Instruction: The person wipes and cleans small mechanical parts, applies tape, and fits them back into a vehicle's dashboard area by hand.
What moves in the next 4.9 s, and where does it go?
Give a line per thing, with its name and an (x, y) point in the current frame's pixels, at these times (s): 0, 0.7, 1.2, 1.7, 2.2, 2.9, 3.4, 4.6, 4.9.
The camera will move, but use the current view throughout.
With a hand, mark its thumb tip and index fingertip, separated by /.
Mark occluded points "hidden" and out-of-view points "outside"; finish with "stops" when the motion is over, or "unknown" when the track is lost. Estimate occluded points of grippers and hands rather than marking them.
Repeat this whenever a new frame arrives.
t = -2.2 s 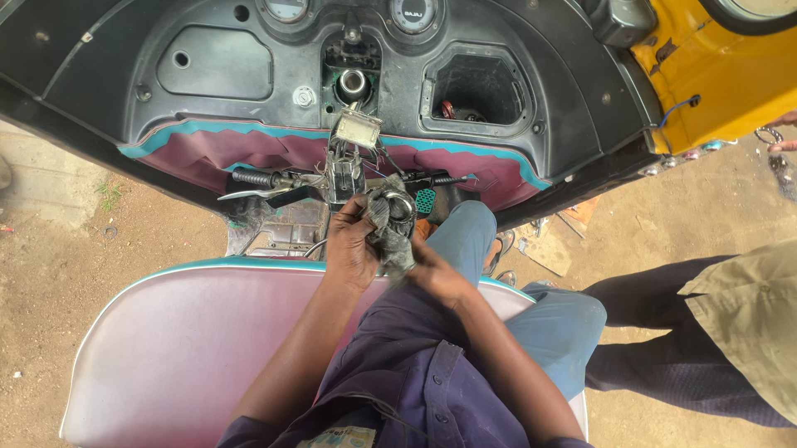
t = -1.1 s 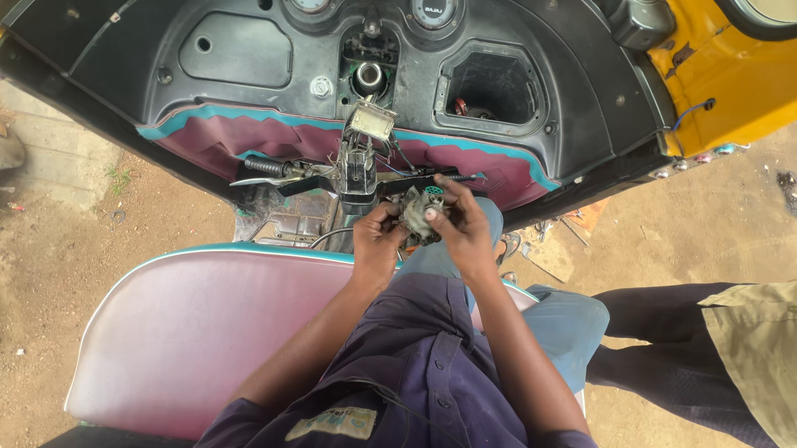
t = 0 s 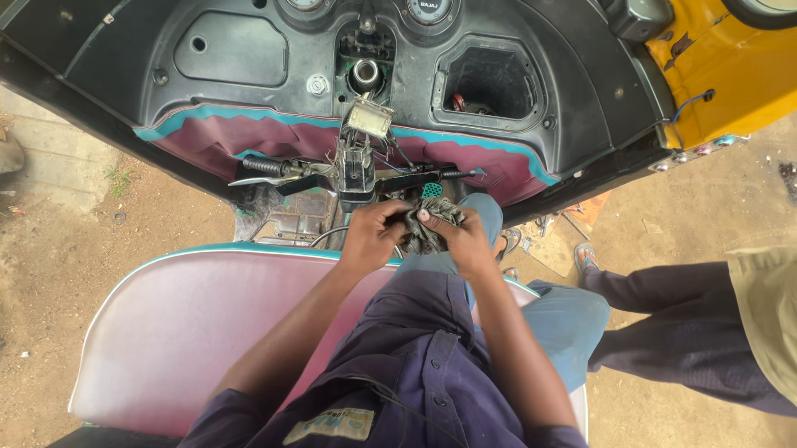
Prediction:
grey-green cleaning rag: (432, 223) (437, 219) (435, 216) (425, 208) (448, 207) (475, 210) (442, 223) (448, 200) (468, 176)
shiny steel bearing ring: hidden hidden (411, 220) (419, 199) (419, 205) (447, 201) (441, 192) (425, 210) (390, 245)
left hand: (402, 224)/(412, 208) (401, 219)/(414, 205) (403, 223)/(413, 207) (400, 202)/(407, 187) (400, 222)/(414, 208) (416, 217)/(425, 199) (426, 208)/(426, 195) (433, 214)/(438, 196) (394, 212)/(397, 204)
right hand: (420, 212)/(418, 215) (426, 214)/(431, 207) (428, 223)/(433, 208) (436, 205)/(437, 195) (431, 207)/(437, 198) (462, 213)/(481, 176) (449, 221)/(449, 199) (468, 172)/(452, 179) (481, 151)/(480, 145)

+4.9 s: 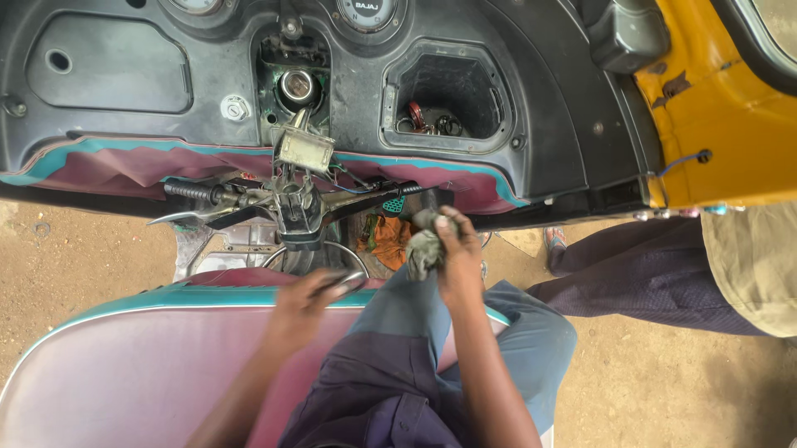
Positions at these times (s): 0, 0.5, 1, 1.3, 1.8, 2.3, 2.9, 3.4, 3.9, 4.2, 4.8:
grey-green cleaning rag: (425, 249) (435, 175) (418, 213) (402, 210) (349, 245) (328, 219) (338, 230) (372, 261) (361, 292) (376, 336) (358, 326)
shiny steel bearing ring: (345, 281) (276, 344) (272, 355) stops
red plastic ring: (416, 117) (416, 117) (416, 117) (416, 117) (416, 117) (416, 117) (431, 92) hidden hidden hidden hidden
left hand: (338, 289)/(342, 276) (292, 286)/(286, 273) (371, 235)/(372, 233) (384, 231)/(391, 218) (358, 236)/(372, 224) (312, 225)/(331, 210) (326, 242)/(331, 227) (353, 259)/(366, 244) (358, 290)/(368, 279) (382, 315)/(384, 295) (371, 317)/(384, 311)
right hand: (440, 221)/(440, 209) (441, 192)/(456, 160) (418, 212)/(429, 195) (391, 232)/(385, 221) (386, 243)/(387, 228) (443, 115)/(447, 111) (430, 106)/(438, 100) (423, 283)/(425, 262) (395, 344)/(397, 331) (386, 377)/(396, 348) (390, 388)/(404, 380)

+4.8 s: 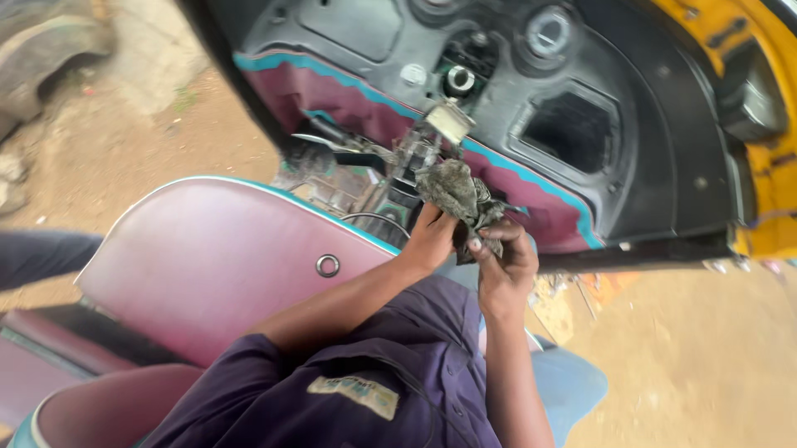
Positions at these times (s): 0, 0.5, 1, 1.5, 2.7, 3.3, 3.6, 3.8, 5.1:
grey-green cleaning rag: (457, 199) (470, 214) (473, 209) (487, 221) (491, 228) (487, 194) (528, 248) (536, 237) (499, 220)
red plastic ring: hidden hidden hidden hidden (472, 246) (538, 245) (516, 269) (514, 254) (524, 246)
left hand: (460, 210)/(471, 211) (489, 230)/(491, 219) (491, 216)/(492, 207) (492, 230)/(488, 222) (486, 211)/(491, 211) (452, 186)/(468, 177) (502, 254)/(524, 236) (507, 244)/(524, 221) (504, 245)/(509, 235)
right hand: (471, 240)/(485, 235) (500, 258)/(514, 247) (505, 236)/(497, 232) (522, 238)/(507, 240) (468, 266)/(478, 261) (538, 265)/(528, 265) (527, 256)/(516, 268) (524, 248)/(511, 260) (542, 250)/(521, 261)

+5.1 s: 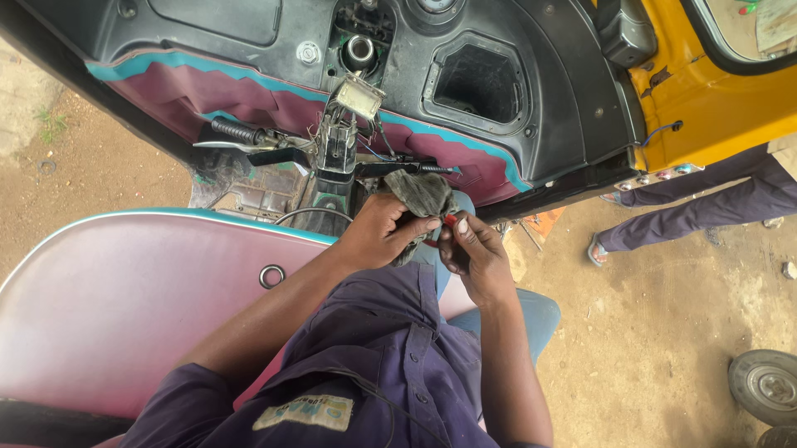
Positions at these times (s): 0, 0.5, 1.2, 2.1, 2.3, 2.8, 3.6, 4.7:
grey-green cleaning rag: (420, 199) (430, 189) (428, 204) (430, 199) (429, 209) (405, 191) (381, 244) (419, 242)
red plastic ring: (450, 223) (459, 216) hidden hidden (463, 208) (464, 228) (463, 206) (414, 205)
left hand: (431, 222)/(433, 212) (441, 220)/(444, 213) (441, 225)/(440, 220) (442, 221)/(448, 216) (441, 206)/(446, 208) (376, 150)/(407, 155) (409, 200)/(383, 196) (391, 156)/(421, 201)
right hand: (466, 217)/(450, 233) (473, 213)/(457, 231) (465, 215)/(452, 236) (469, 215)/(457, 236) (494, 213)/(474, 228) (468, 257)/(458, 246) (445, 231)/(456, 219) (424, 239)/(412, 216)

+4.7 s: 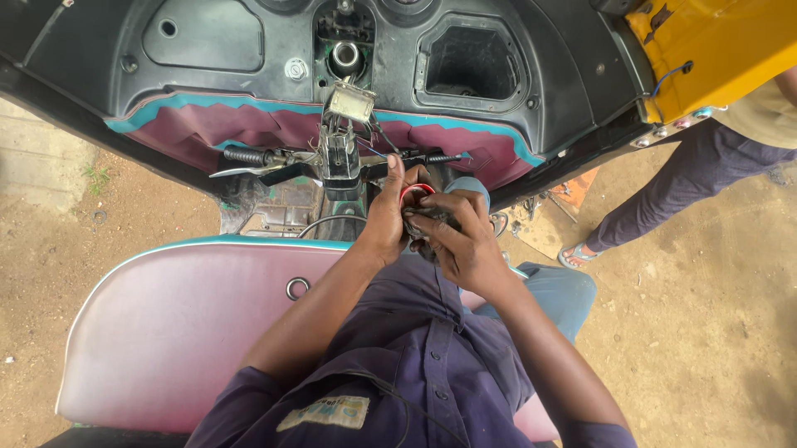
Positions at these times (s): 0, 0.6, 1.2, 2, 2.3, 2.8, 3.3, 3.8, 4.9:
grey-green cleaning rag: (425, 236) (434, 201) (437, 213) (438, 251) (496, 185) (420, 203) (410, 204) (433, 159) (403, 176)
red plastic ring: (417, 199) (426, 201) (400, 172) (416, 170) (411, 147) (406, 173) (401, 177) (405, 165) (385, 160)
left hand: (386, 154)/(425, 194) (429, 156)/(435, 183) (386, 134)/(401, 145) (407, 175)/(408, 156) (388, 138)/(408, 116) (420, 141)/(420, 159) (423, 159)/(421, 167) (417, 136)/(428, 138) (393, 134)/(420, 126)
right hand: (430, 233)/(411, 212) (439, 196)/(447, 187) (437, 181)/(452, 175) (422, 197)/(415, 194) (479, 174)/(506, 164) (428, 195)/(417, 171) (421, 199)/(411, 173) (430, 179)/(420, 169) (404, 199)/(394, 142)

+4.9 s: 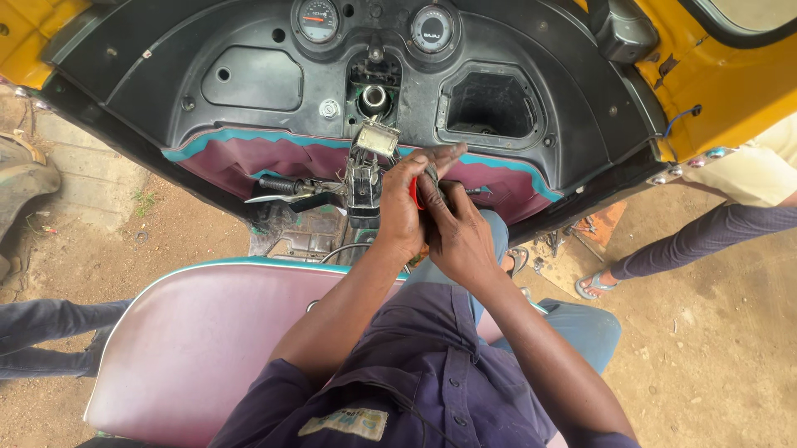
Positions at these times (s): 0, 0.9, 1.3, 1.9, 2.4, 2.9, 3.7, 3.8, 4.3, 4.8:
grey-green cleaning rag: (432, 205) (435, 222) (421, 258) (443, 210) (444, 260) (465, 219) (464, 229) (449, 281) (432, 275) (501, 234)
red plastic ring: (416, 190) (417, 193) (428, 191) (443, 193) (447, 210) (440, 221) (454, 216) (451, 214) (442, 206) (423, 202)
left hand: (424, 167)/(448, 159) (434, 207)/(451, 175) (407, 178)/(437, 191) (439, 176)/(466, 178) (452, 193)/(482, 185) (461, 195)/(493, 188) (462, 197)/(491, 198) (454, 194)/(485, 194) (419, 168)/(476, 177) (407, 164)/(451, 171)
right hand: (433, 226)/(424, 174) (427, 218)/(433, 189) (416, 223)/(409, 208) (459, 228)/(434, 215) (448, 239)/(444, 222) (463, 237)/(455, 213) (464, 244)/(456, 223) (455, 255)/(442, 237) (441, 257)/(442, 212) (505, 221)/(507, 200)

